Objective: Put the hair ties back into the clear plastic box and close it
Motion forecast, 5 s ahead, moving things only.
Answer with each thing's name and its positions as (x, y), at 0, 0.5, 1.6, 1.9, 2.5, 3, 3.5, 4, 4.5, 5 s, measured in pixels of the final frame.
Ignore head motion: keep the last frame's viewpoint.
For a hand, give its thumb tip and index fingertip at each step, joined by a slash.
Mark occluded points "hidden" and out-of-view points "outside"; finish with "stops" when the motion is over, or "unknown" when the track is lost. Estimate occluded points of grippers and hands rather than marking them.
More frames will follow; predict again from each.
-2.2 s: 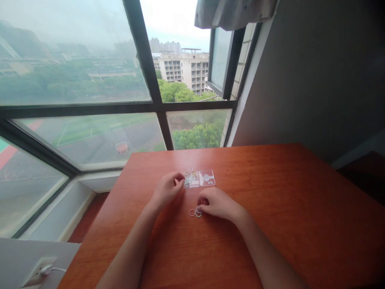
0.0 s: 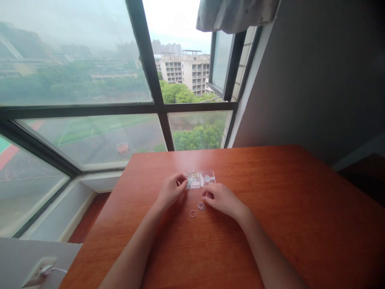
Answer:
pale lavender hair tie: (202, 206) (202, 206) (200, 207) (199, 208) (200, 208) (198, 209) (198, 206) (200, 188) hidden hidden
left hand: (187, 182)/(187, 185) (186, 180)/(186, 183) (186, 180)/(187, 183) (187, 180)/(187, 183) (187, 180)/(188, 183) (187, 181)/(188, 183) (189, 181)/(190, 177) (197, 188)/(199, 190) (190, 183)/(192, 183) (182, 180)/(183, 179)
right hand: (206, 198)/(205, 201) (206, 200)/(205, 202) (204, 205)/(203, 206) (204, 205)/(202, 205) (204, 206)/(201, 208) (202, 208)/(200, 207) (202, 205)/(200, 207) (204, 188)/(204, 189) (207, 204)/(205, 204) (202, 211)/(204, 208)

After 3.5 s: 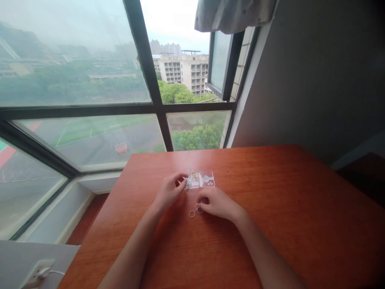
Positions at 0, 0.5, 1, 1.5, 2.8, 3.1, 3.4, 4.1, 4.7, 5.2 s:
pale lavender hair tie: (197, 206) (199, 188) hidden hidden hidden hidden hidden hidden hidden hidden
pink hair tie: (192, 214) (192, 214) (192, 214) (192, 214) (192, 214) (192, 214) (192, 214) (194, 210) (201, 187) hidden
left hand: (188, 181)/(189, 177) (196, 189)/(198, 190) (189, 183)/(191, 183) (181, 180)/(182, 179) (192, 184)/(194, 185) (187, 182)/(189, 181) (179, 177)/(181, 177) (181, 179)/(183, 179) (200, 190)/(202, 191) (191, 182)/(192, 182)
right hand: (201, 205)/(199, 207) (203, 188)/(203, 189) (206, 204)/(204, 204) (201, 212)/(203, 209) (220, 178)/(219, 181) (215, 183)/(213, 185) (197, 211)/(196, 208) (196, 211)/(197, 211) (204, 187)/(205, 189) (209, 185)/(206, 186)

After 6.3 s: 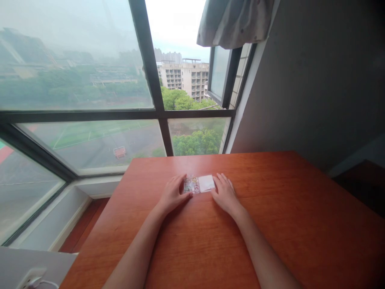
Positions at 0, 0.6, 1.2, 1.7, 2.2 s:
left hand: (190, 193)/(188, 175) (196, 195)/(192, 177) (198, 198)/(194, 179) (197, 206)/(196, 178) (198, 203)/(197, 181)
right hand: (214, 188)/(212, 178) (205, 191)/(200, 180) (203, 197)/(198, 186) (203, 199)/(201, 184) (202, 201)/(199, 187)

